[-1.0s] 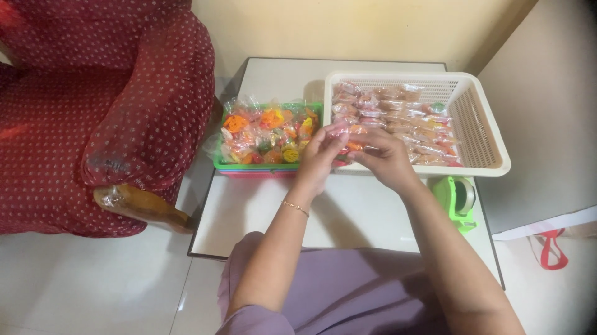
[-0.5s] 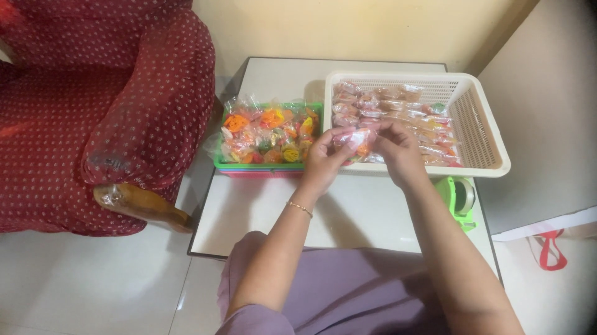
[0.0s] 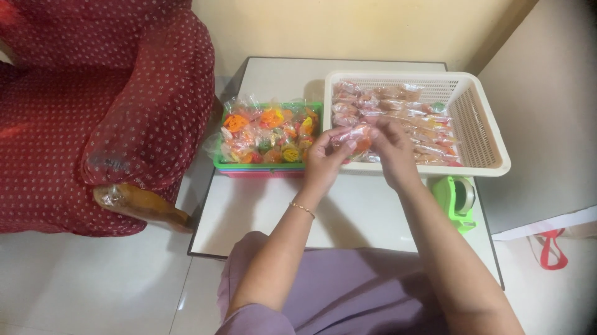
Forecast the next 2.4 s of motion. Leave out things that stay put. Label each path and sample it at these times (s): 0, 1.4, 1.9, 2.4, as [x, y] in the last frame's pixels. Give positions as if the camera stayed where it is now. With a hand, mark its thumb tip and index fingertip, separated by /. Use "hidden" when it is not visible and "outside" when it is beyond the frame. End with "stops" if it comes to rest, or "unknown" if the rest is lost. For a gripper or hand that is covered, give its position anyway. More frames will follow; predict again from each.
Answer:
clear plastic packet with orange toy: [355, 140] [384, 147] [421, 161] [418, 161]
left hand: [355, 144]/[348, 129] [381, 144]/[377, 139] [421, 160]/[416, 156] [418, 161]/[413, 154]
right hand: [371, 129]/[367, 121] [429, 123]/[425, 125] [464, 202]/[467, 203] [468, 205]/[471, 208]

